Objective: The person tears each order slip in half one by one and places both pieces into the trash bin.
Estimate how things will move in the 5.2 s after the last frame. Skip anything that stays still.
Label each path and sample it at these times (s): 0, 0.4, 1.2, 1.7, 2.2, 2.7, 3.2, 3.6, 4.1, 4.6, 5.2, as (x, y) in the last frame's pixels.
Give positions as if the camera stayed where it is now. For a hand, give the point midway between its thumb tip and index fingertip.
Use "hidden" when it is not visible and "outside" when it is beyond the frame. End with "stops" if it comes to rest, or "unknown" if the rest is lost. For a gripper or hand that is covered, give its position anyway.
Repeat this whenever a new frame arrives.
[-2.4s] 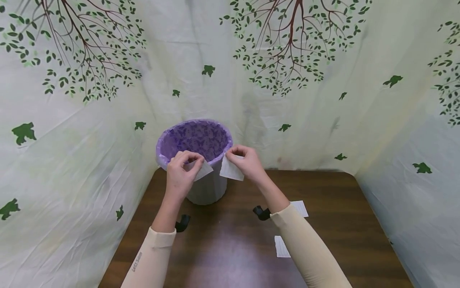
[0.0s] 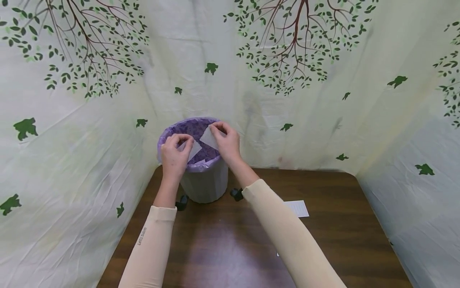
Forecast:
left hand: (185, 138) (185, 139) (189, 141) (202, 150) (215, 162) (219, 171) (228, 186) (234, 192) (241, 200) (256, 211) (267, 222)
right hand: (204, 126) (201, 132) (206, 135) (222, 144) (237, 162) (248, 172) (261, 187) (267, 194) (278, 203) (289, 211) (292, 221)

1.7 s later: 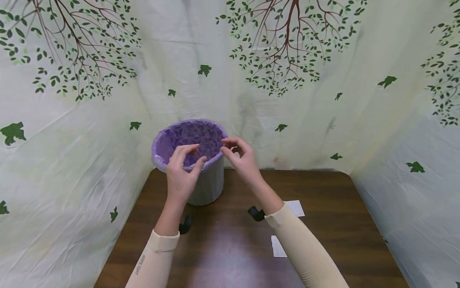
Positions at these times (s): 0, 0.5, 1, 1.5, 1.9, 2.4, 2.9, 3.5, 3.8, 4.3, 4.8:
left hand: (196, 152) (209, 163) (213, 173) (223, 188) (229, 194) (236, 201) (251, 212) (263, 223) (267, 229) (275, 236) (279, 242)
right hand: (216, 145) (231, 163) (242, 174) (256, 188) (262, 195) (273, 203) (284, 211) (288, 221) (288, 226) (288, 232) (290, 238)

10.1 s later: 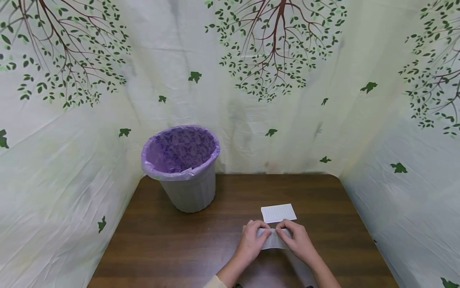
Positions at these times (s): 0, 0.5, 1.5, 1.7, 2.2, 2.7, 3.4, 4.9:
white lined order slip: (274, 238) (268, 236) (261, 238) stops
left hand: (264, 230) (259, 228) (251, 227) (250, 228) (248, 229) (248, 228) (249, 229) (253, 233)
right hand: (270, 231) (264, 226) (254, 226) (253, 226) (252, 227) (251, 227) (252, 228) (252, 231)

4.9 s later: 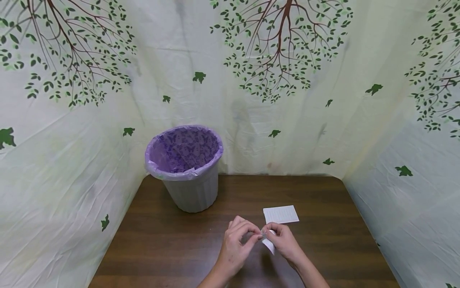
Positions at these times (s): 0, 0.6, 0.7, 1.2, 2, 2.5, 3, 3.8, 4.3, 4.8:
white lined order slip: (266, 242) (265, 244) (265, 241) (256, 222) (241, 197) (230, 183) (219, 167) (206, 153) (200, 151) (197, 156)
torn half of white order slip: hidden (246, 236) (246, 234) (236, 222) (214, 195) (203, 178) (194, 164) (184, 152) (180, 155) (180, 159)
left hand: (256, 234) (250, 230) (248, 228) (235, 216) (210, 188) (199, 172) (188, 157) (177, 144) (174, 147) (173, 152)
right hand: (255, 232) (255, 229) (255, 226) (247, 208) (232, 184) (221, 171) (210, 155) (198, 140) (193, 140) (191, 144)

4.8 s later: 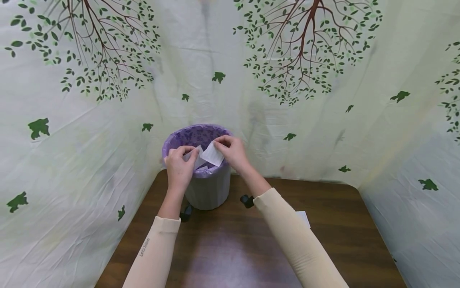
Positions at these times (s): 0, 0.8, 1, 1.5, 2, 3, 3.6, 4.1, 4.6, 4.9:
left hand: (191, 149) (191, 150) (191, 150) (193, 149) (197, 150) (215, 164) (225, 175) (234, 187) (245, 195) (249, 198)
right hand: (208, 143) (205, 148) (206, 145) (207, 143) (211, 144) (240, 162) (256, 173) (267, 186) (275, 198) (278, 202)

